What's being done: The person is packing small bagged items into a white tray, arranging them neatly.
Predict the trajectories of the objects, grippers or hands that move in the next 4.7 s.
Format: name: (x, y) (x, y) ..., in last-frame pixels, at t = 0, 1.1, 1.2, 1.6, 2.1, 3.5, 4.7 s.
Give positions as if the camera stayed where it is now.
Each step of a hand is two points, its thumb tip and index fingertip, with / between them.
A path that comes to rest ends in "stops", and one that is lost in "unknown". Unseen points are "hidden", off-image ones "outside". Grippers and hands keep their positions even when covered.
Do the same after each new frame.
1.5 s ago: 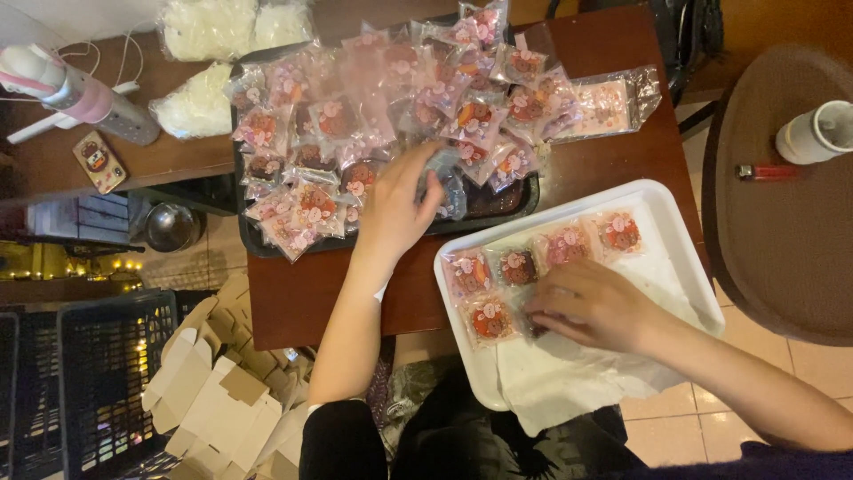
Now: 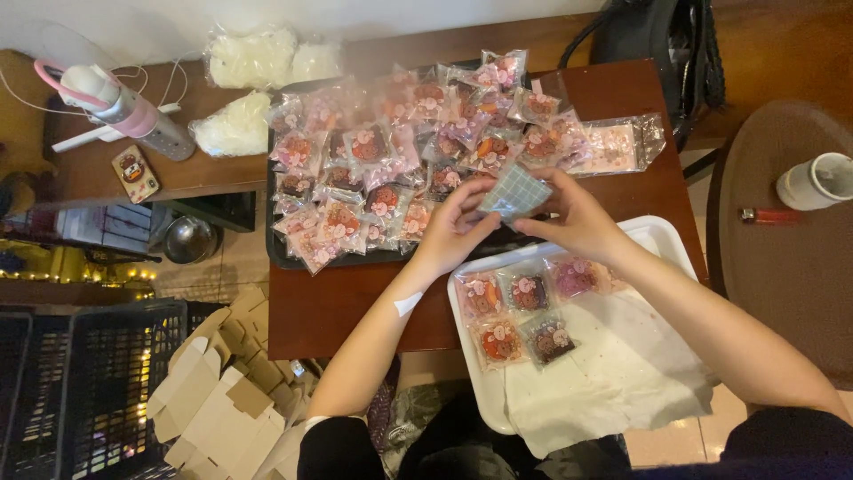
dark pastry in blue checked bag: (514, 193) (525, 206) (528, 211) (594, 318) (591, 318) (601, 324) (601, 324)
left hand: (497, 220)/(496, 184) (498, 229)/(500, 207) (497, 230)/(502, 209) (492, 221)/(495, 216) (471, 200)/(469, 186) (482, 202)/(481, 192) (475, 199)/(488, 197)
right hand: (522, 228)/(526, 181) (526, 233)/(523, 196) (531, 235)/(525, 196) (613, 310)/(597, 304) (607, 352)/(596, 315) (502, 207)/(494, 194) (536, 186)/(530, 203)

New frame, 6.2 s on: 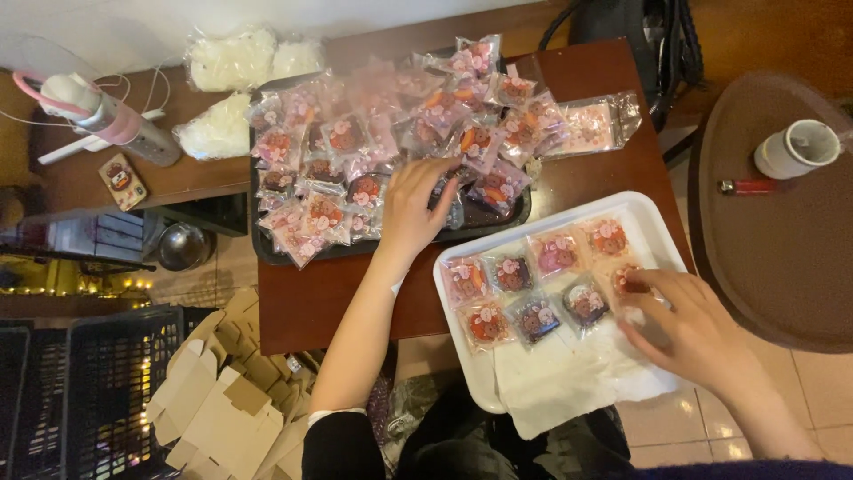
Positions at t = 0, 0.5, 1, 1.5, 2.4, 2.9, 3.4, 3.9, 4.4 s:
red-orange pastry in pink bag: (497, 188) (497, 188) (483, 191) (434, 167) (454, 173) (481, 190) (621, 230) (634, 317) (631, 309)
left hand: (455, 180)/(454, 162) (445, 184)/(450, 163) (456, 186)/(449, 160) (445, 183)/(425, 144) (445, 176)/(448, 148) (459, 187)/(475, 184) (458, 179)/(465, 154) (462, 178)/(470, 163) (446, 174)/(445, 159)
right hand: (624, 325)/(630, 300) (568, 257)/(564, 244) (498, 192)/(512, 185) (441, 152)/(439, 162) (471, 168)/(470, 166) (506, 186)/(503, 190) (644, 241)/(646, 229) (645, 349)/(645, 333) (628, 347)/(633, 327)

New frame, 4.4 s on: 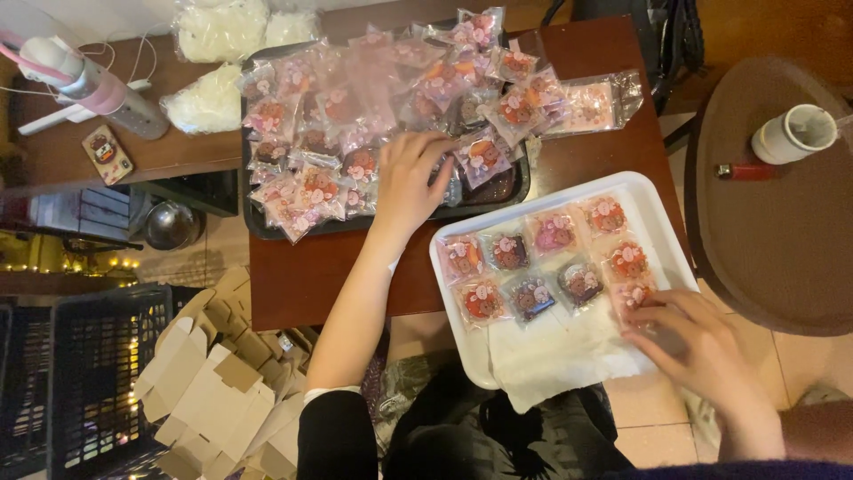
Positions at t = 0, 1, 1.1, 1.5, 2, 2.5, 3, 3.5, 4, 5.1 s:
brown-orange pastry in pink bag: (482, 157) (465, 156) (481, 160) (480, 167) (486, 177) (491, 187) (554, 226) (601, 323) (590, 319) (582, 307)
left hand: (451, 161)/(450, 146) (477, 175)/(449, 138) (467, 170)/(453, 151) (463, 169)/(463, 155) (477, 183)/(475, 169) (476, 188)/(480, 182) (482, 191)/(491, 166) (495, 222)/(498, 193) (497, 221)/(493, 186) (489, 178)/(486, 145)
right hand: (631, 339)/(636, 319) (483, 200)/(476, 145) (488, 181)/(479, 147) (496, 173)/(488, 164) (496, 183)/(490, 172) (519, 188)/(499, 185) (575, 243)/(566, 224) (610, 345)/(609, 325) (586, 341)/(591, 317) (524, 159)/(506, 155)

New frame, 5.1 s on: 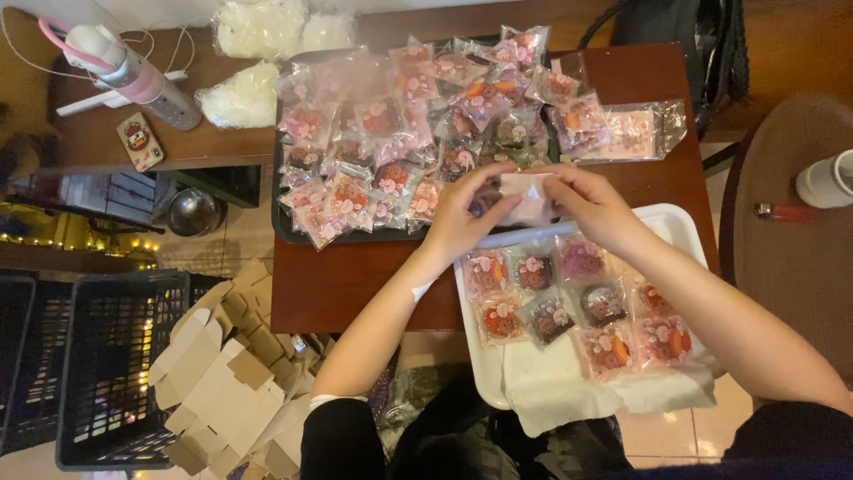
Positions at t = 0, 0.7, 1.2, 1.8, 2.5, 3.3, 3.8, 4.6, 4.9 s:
red-brown pastry in peach bag: (528, 197) (530, 219) (573, 264) (545, 361) stops
dark pastry in teal checked bag: hidden hidden hidden (474, 195) (491, 203) (500, 197) (504, 208) (520, 339) (508, 367)
left hand: (515, 204)/(514, 170) (507, 209)/(514, 191) (509, 206)/(520, 186) (472, 184)/(475, 172) (489, 223)/(484, 190) (497, 198)/(498, 181) (498, 206)/(508, 180) (497, 191)/(499, 169) (482, 181)/(481, 164)
right hand: (550, 186)/(532, 180) (551, 211)/(529, 196) (573, 282)/(558, 257) (554, 384)/(540, 367) (519, 213)/(510, 177) (518, 202)/(515, 182) (528, 202)/(524, 194) (543, 360)/(531, 349) (542, 397)/(527, 386)

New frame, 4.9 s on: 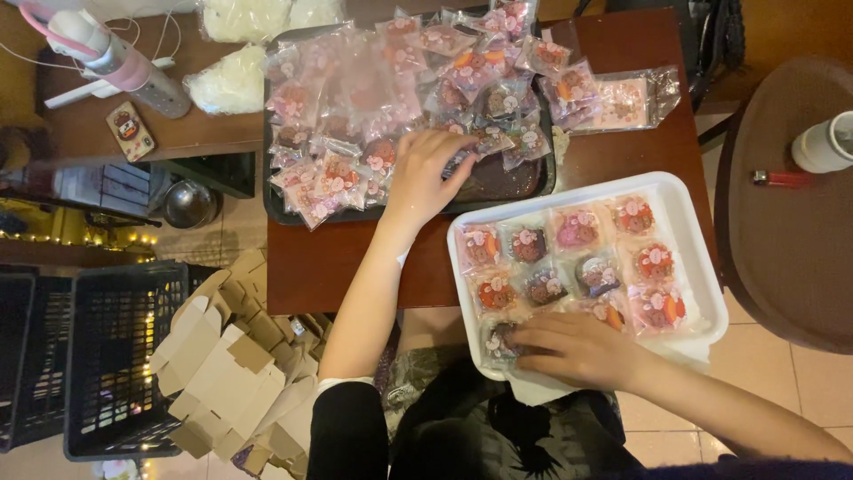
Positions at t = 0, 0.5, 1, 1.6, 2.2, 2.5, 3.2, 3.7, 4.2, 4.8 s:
pastry in cream-backed bag: hidden hidden (486, 136) (505, 133) (521, 118) (513, 129) (531, 139) (513, 166) (506, 164) (525, 183)
green pastry in cream-backed bag: hidden hidden hidden (500, 166) (483, 171) (473, 167) (453, 157) (468, 163) (476, 164) (487, 165)
left hand: (472, 157)/(471, 141) (470, 172)/(467, 137) (460, 158)/(462, 124) (487, 167)/(471, 119) (490, 176)/(482, 140) (484, 169)/(478, 143) (468, 156)/(464, 118) (493, 179)/(490, 160) (494, 174)/(491, 158) (489, 180)/(498, 148)
right hand: (537, 371)/(522, 360) (532, 324)/(504, 313) (490, 154)/(485, 136) (527, 135)/(521, 116) (538, 114)/(536, 99) (530, 143)/(522, 104) (546, 119)/(537, 122) (515, 147)/(509, 155) (515, 154)/(509, 150) (551, 195)/(546, 185)

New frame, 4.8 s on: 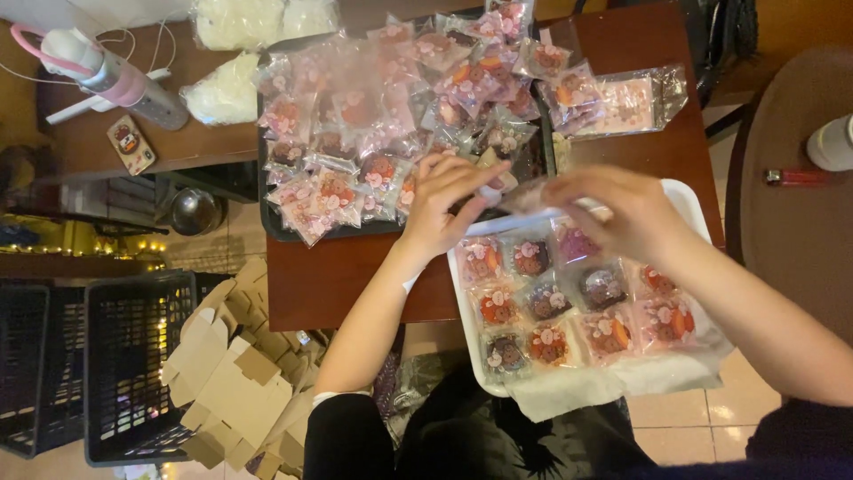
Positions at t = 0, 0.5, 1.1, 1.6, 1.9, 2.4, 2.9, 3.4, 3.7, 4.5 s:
pastry in cream-backed bag: (530, 200) (514, 269) stops
green pastry in cream-backed bag: (490, 184) (492, 178) (492, 177) (506, 187) (507, 191) (506, 188) (515, 182) (575, 261) stops
dark pastry in clear bag: hidden hidden hidden hidden hidden hidden hidden hidden (454, 175) (471, 166)
left hand: (493, 198)/(502, 166) (485, 188)/(479, 156) (495, 198)/(477, 170) (492, 193)/(488, 169) (488, 193)/(486, 171) (502, 208)/(499, 172) (487, 191)/(489, 150) (484, 191)/(487, 174) (465, 176)/(464, 168) (472, 174)/(462, 140)
right hand: (558, 212)/(553, 202) (539, 288)/(535, 280) (525, 197)/(529, 161) (519, 198)/(514, 181) (523, 200)/(513, 186) (528, 186)/(524, 180) (542, 189)/(534, 175) (574, 296)/(567, 273) (546, 209)/(542, 182) (492, 165)/(488, 137)

